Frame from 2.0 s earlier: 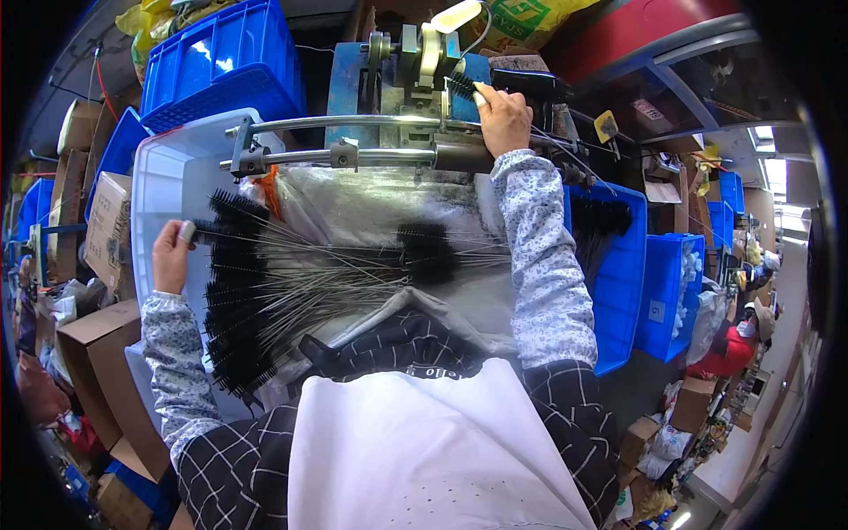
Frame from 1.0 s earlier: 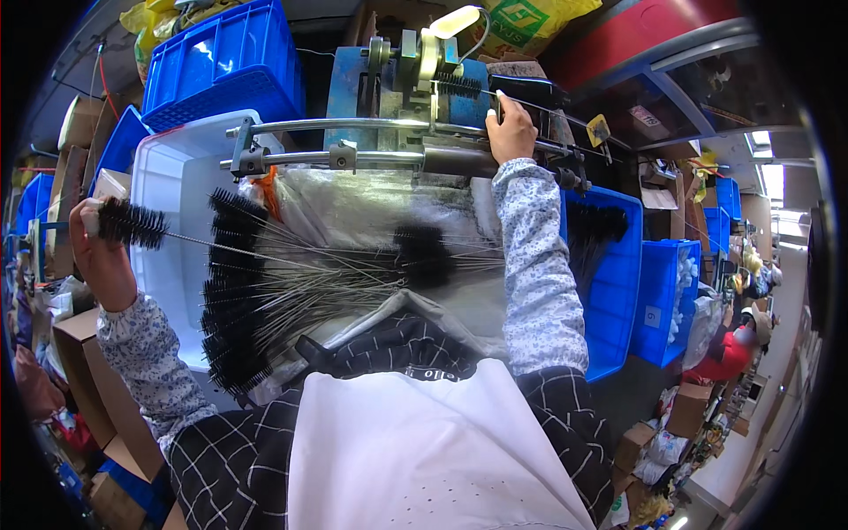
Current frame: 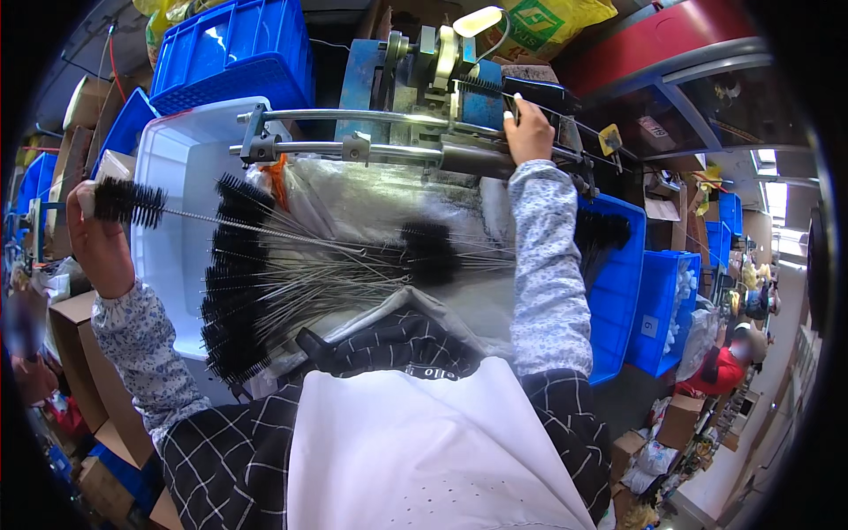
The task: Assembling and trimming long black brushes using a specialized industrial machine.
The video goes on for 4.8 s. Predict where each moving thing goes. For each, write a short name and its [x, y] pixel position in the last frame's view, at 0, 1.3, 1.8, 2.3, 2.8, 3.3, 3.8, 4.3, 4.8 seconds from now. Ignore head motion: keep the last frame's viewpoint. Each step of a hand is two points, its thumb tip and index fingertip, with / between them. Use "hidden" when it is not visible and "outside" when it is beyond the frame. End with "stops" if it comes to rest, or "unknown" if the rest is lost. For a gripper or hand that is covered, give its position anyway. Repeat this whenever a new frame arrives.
black wire-handled brush: [199, 217] [530, 131] [530, 104] [503, 95] [468, 84] [524, 100] hidden hidden hidden
black wire-handled brush: hidden hidden hidden [182, 217] [215, 208] [235, 195] [356, 169] [534, 136] [528, 103]
metal sliding carriage of the trimming machine: [473, 158] [472, 160] [472, 160] [450, 151] [402, 148] [481, 158] stops
left hand: [84, 204]/[87, 182] [212, 209]/[215, 204] [210, 212]/[209, 217] [74, 215]/[82, 203] [94, 186]/[105, 175] [116, 169]/[126, 156] [267, 128]/[273, 130] [214, 175]/[208, 167] [186, 165]/[188, 167]
right hand: [509, 113]/[516, 98] [496, 111]/[496, 97] [502, 106]/[506, 83] [492, 113]/[502, 93] [451, 103]/[464, 84] [530, 105]/[533, 92] [492, 191]/[474, 165] [499, 108]/[498, 95] [496, 101]/[485, 84]

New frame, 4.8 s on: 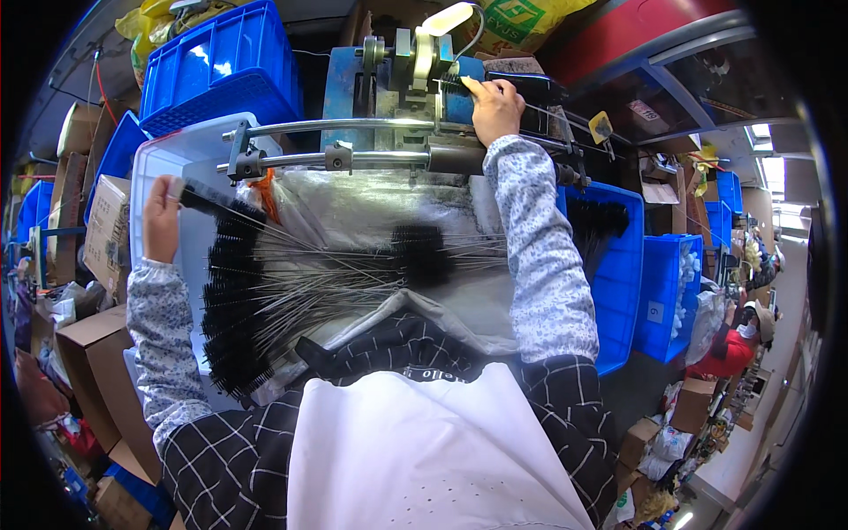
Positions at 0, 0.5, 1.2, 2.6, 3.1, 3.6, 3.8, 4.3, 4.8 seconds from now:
black wire-handled brush: [510, 97] [500, 93] [452, 85] hidden hidden hidden hidden hidden hidden
black wire-handled brush: [258, 225] [182, 227] [191, 232] [516, 134] [509, 110] [508, 95] [488, 89] [452, 84] [506, 93]
black wire-handled brush: hidden hidden hidden hidden hidden [219, 213] [195, 219] [212, 217] [206, 208]
metal sliding carriage of the trimming machine: [458, 156] [450, 156] [393, 152] [457, 155] [457, 155] [458, 158] [439, 154] [391, 153] [464, 156]
left hand: [178, 186]/[180, 187] [69, 217]/[75, 194] [68, 214]/[77, 188] [207, 197]/[213, 192] [225, 208]/[226, 211] [134, 188]/[139, 174] [101, 202]/[104, 184] [98, 196]/[101, 175] [113, 194]/[100, 172]
right hand: [478, 97]/[466, 82] [489, 112]/[497, 92] [439, 103]/[447, 81] [473, 112]/[467, 92] [473, 101]/[466, 87] [492, 113]/[502, 92] [477, 109]/[485, 90] [432, 101]/[442, 81] [511, 99]/[511, 93]

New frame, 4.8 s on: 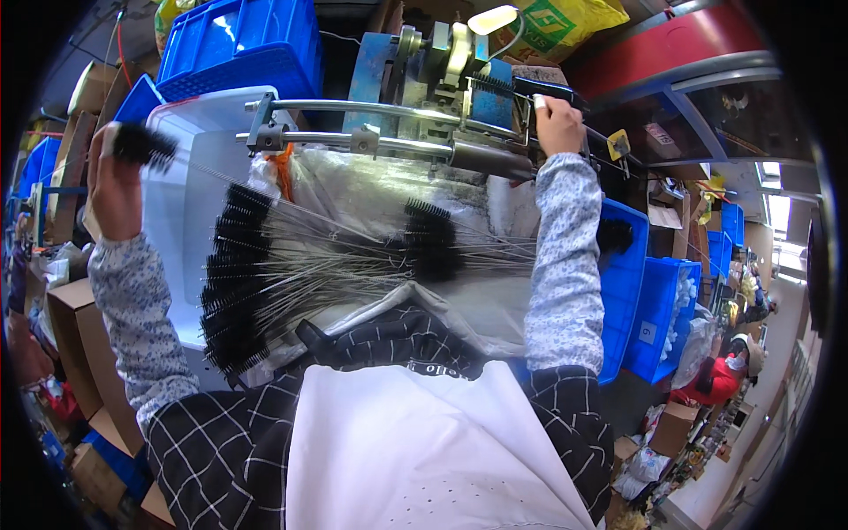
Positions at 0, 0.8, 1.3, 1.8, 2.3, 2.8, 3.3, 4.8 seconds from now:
black wire-handled brush: [219, 176] [461, 142] [534, 133] [536, 103] [509, 90] [486, 84] [535, 103] hidden
black wire-handled brush: hidden hidden hidden [244, 194] [196, 194] [227, 182] [231, 183] [540, 132]
metal sliding carriage of the trimming machine: [485, 156] [494, 156] [494, 156] [494, 156] [458, 149] [425, 144] [494, 159] [483, 158]
left hand: [123, 151]/[113, 127] [269, 174]/[278, 163] [215, 193]/[213, 197] [145, 165]/[146, 154] [106, 183]/[89, 166] [119, 150]/[119, 131] [119, 146]/[123, 127] [197, 218]/[196, 220]
right hand: [537, 106]/[537, 101] [450, 154]/[444, 139] [503, 108]/[501, 95] [517, 114]/[531, 92] [498, 109]/[507, 91] [468, 101]/[478, 83] [533, 107]/[537, 99] [505, 105]/[505, 94]

